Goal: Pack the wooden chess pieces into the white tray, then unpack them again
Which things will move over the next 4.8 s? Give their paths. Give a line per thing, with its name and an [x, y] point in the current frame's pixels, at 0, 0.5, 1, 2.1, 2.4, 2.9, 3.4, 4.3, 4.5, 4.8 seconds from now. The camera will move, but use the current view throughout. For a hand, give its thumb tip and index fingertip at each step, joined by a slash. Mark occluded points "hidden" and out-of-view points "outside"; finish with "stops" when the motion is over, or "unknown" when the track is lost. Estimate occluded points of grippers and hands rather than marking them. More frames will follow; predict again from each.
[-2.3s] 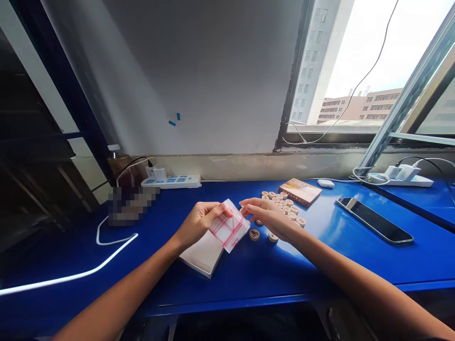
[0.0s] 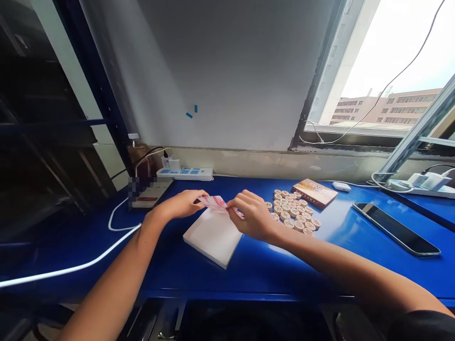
folded paper chessboard with red lines: [215, 203] [208, 229] [206, 232] [212, 232] [212, 235] [239, 246] stops
white square tray: [214, 236] [214, 236] [214, 236] [215, 237] [214, 236] [216, 240] [232, 243] [238, 251] stops
wooden chess piece, black character: hidden hidden hidden [250, 216] [249, 215] [247, 213] [244, 212] [228, 227] [225, 222] [221, 222]
left hand: [207, 206]/[212, 201] [208, 204]/[212, 200] [214, 208]/[217, 204] [219, 210]/[221, 205] [220, 210]/[222, 203] [217, 209]/[216, 213] [220, 214]/[215, 219] [231, 232]/[228, 224] [227, 228]/[227, 224] [228, 226]/[227, 222]
right hand: [231, 208]/[229, 211] [227, 230]/[231, 234] [221, 253]/[216, 243] [219, 271]/[215, 262] [223, 245]/[221, 242] [243, 214]/[240, 212] [245, 216]/[245, 215] [240, 241]/[237, 235] [243, 234]/[241, 229] [260, 211]/[259, 210]

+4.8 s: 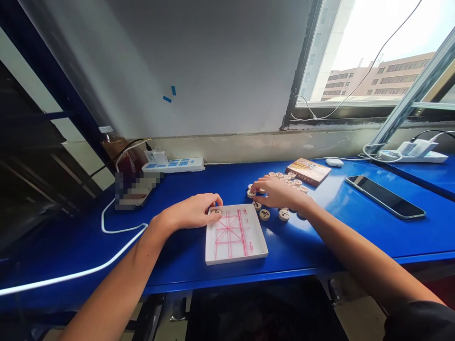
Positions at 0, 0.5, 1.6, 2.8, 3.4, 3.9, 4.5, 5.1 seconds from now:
white square tray: [235, 234] [235, 236] [236, 233] [219, 246] [227, 244] stops
wooden chess piece, black character: [215, 211] [214, 213] [215, 213] [213, 221] stops
wooden chess piece, black character: [251, 194] [235, 203] [223, 221] stops
wooden chess piece, black character: hidden hidden [254, 201] [242, 208] [233, 218] stops
wooden chess piece, black character: hidden hidden hidden hidden hidden [263, 199] [243, 217] [246, 214]
left hand: [222, 215]/[221, 211] [222, 209]/[220, 213] [223, 219]/[222, 213] [217, 228]/[220, 213] [219, 228]/[221, 217] [218, 228]/[220, 214] [222, 228]/[222, 216] [215, 230]/[221, 214]
right hand: [254, 196]/[253, 195] [242, 203]/[239, 204] [259, 204]/[251, 201] [243, 213]/[235, 207] [235, 217]/[231, 203] [262, 203]/[253, 198] [240, 221]/[233, 208] [258, 194]/[250, 188]

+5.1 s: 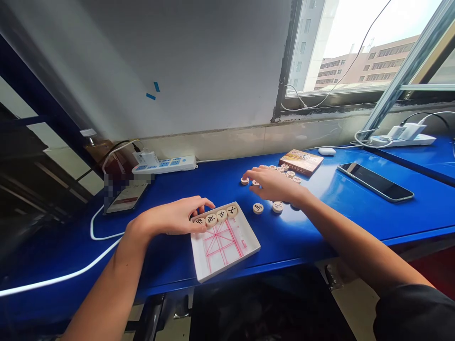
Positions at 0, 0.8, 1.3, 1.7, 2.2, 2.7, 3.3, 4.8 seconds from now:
wooden chess piece, black character: hidden [215, 232] [210, 239] [207, 239] [209, 236] stops
wooden chess piece, black character: [258, 207] [258, 208] [258, 208] [245, 207] [222, 229] stops
wooden chess piece, black character: hidden hidden hidden hidden hidden hidden [250, 191] [230, 224]
left hand: [208, 228]/[215, 212] [216, 210]/[217, 210] [214, 236]/[225, 203] [213, 236]/[225, 206] [219, 231]/[220, 218] [221, 231]/[227, 211] [220, 230]/[227, 208] [220, 224]/[222, 206]
right hand: [251, 189]/[243, 183] [226, 223]/[210, 215] [261, 212]/[248, 200] [247, 211]/[233, 204] [230, 226]/[219, 211] [252, 185]/[246, 176] [248, 193]/[236, 189] [256, 192]/[242, 186]

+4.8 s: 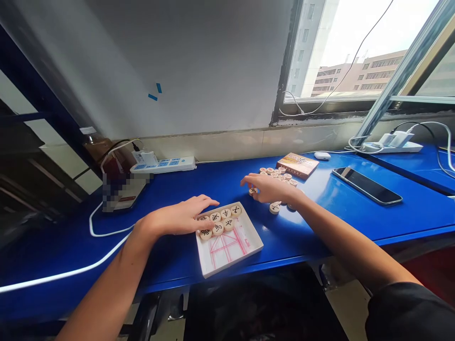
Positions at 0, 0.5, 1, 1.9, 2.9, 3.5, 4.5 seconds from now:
wooden chess piece, black character: [253, 191] [240, 221] stops
wooden chess piece, black character: hidden hidden hidden [240, 230] [209, 246] stops
wooden chess piece, black character: hidden hidden hidden hidden [279, 201] [232, 233] [222, 240]
left hand: [219, 224]/[220, 207] [217, 221]/[219, 207] [218, 221]/[220, 206] [218, 218]/[219, 205] [219, 232]/[223, 211] [221, 221]/[223, 214] [231, 231]/[233, 200]
right hand: [254, 194]/[240, 187] [244, 224]/[224, 210] [261, 203]/[252, 193] [240, 240]/[236, 231] [283, 207]/[274, 206] [243, 238]/[224, 235] [258, 204]/[248, 201]

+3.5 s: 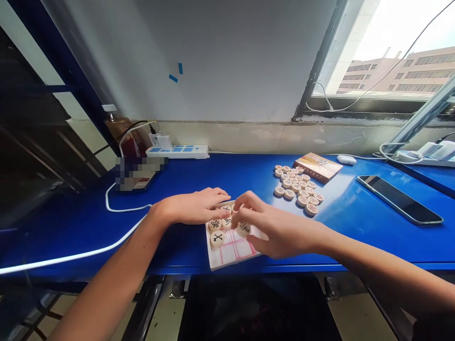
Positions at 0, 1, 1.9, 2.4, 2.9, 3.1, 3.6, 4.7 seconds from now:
white square tray: [235, 236] [239, 235] [239, 235] [239, 235] [239, 235] [238, 235] [238, 235] [249, 203]
wooden chess piece, black character: [244, 228] [233, 234] stops
wooden chess piece, black character: hidden [273, 197] [244, 231] stops
wooden chess piece, black character: hidden hidden [290, 195] [260, 228] [256, 226] [255, 227] [265, 202] [265, 202]
left hand: [232, 214]/[233, 207] [241, 225]/[246, 194] [248, 224]/[253, 194] [249, 222]/[252, 193] [248, 221]/[253, 194] [248, 221]/[253, 194] [247, 228]/[251, 197] [242, 211]/[239, 176]
right hand: [255, 235]/[236, 229] [272, 202]/[262, 197] [287, 194]/[281, 187] [265, 231]/[257, 227] [259, 231]/[252, 223] [257, 229]/[253, 225] [261, 207]/[257, 197] [252, 221]/[251, 222]

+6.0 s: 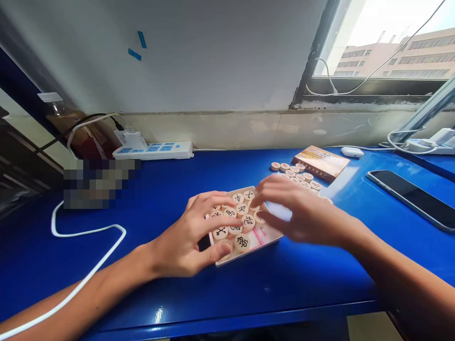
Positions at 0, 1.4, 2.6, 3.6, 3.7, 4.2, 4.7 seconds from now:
wooden chess piece, red character: hidden hidden [291, 174] [227, 216] [228, 215] [215, 211] [212, 203]
wooden chess piece, red character: hidden hidden hidden hidden hidden [283, 172] [240, 209]
left hand: [232, 246]/[243, 225] [251, 280]/[262, 238] [228, 269]/[243, 216] [224, 232]/[231, 200] [225, 236]/[235, 212] [215, 212]/[221, 207] [221, 215]/[228, 198]
right hand: [260, 209]/[256, 210] [298, 188]/[297, 186] [282, 175]/[281, 175] [243, 208]/[252, 205] [260, 188]/[266, 188] [282, 170]/[282, 170] [251, 206]/[251, 198]

